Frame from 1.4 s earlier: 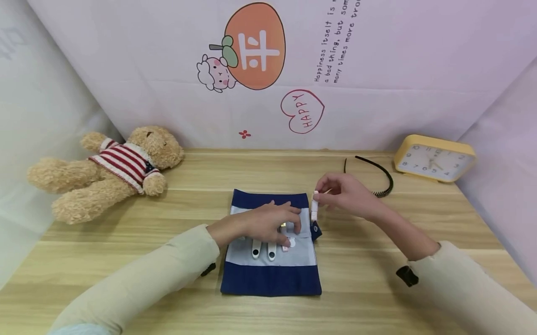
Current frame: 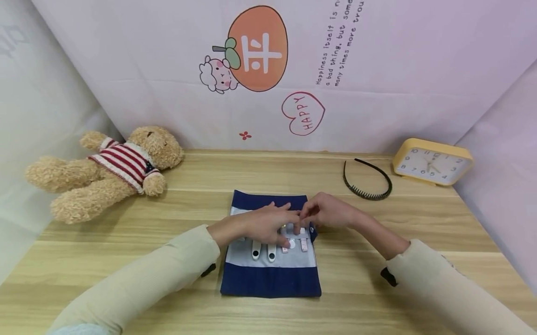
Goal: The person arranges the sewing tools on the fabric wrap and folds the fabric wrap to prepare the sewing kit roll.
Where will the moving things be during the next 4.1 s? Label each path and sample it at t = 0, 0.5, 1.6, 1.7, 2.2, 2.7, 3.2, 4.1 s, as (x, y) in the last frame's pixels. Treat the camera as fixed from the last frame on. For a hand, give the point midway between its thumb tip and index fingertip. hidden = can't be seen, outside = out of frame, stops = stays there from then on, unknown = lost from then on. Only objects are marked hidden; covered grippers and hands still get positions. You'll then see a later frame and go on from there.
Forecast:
navy and light blue fabric wrap: (271, 245) (271, 245) (270, 244) (270, 245) (273, 240) (275, 229) stops
small pink and white seam ripper: (303, 237) (275, 199) stops
left hand: (299, 243) (280, 212) (241, 204) (240, 204) (233, 208) (230, 219) (235, 222) (239, 238)
right hand: (307, 223) (322, 217) (317, 291) (317, 293) (325, 275) (333, 237) (332, 219) (321, 229)

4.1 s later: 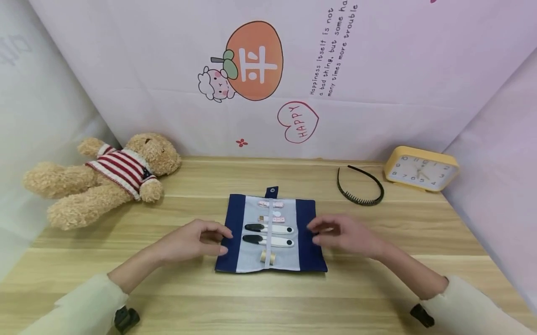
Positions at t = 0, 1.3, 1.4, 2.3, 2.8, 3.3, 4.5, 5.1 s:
navy and light blue fabric wrap: (271, 234) (271, 227) (271, 227) (273, 226) (272, 222) (273, 220) (273, 216) (271, 212)
left hand: (235, 243) (239, 241) (239, 238) (271, 248) (272, 240) (270, 237) (271, 223) (271, 213)
right hand: (316, 233) (320, 241) (320, 239) (318, 236) (292, 236) (287, 229) (280, 215) (279, 215)

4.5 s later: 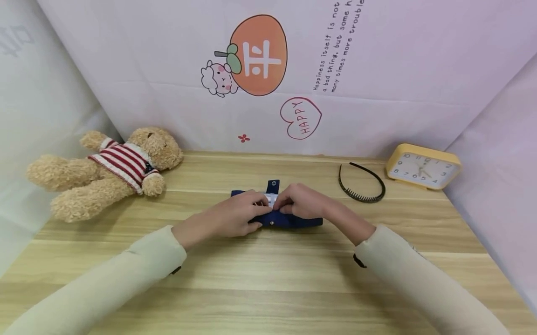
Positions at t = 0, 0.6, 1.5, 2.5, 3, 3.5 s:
navy and light blue fabric wrap: (275, 212) (273, 208) (274, 202) (272, 200) stops
left hand: (273, 219) (273, 209) (272, 202) (272, 196) stops
right hand: (282, 211) (281, 212) (282, 181) (279, 189) (278, 189) (276, 196)

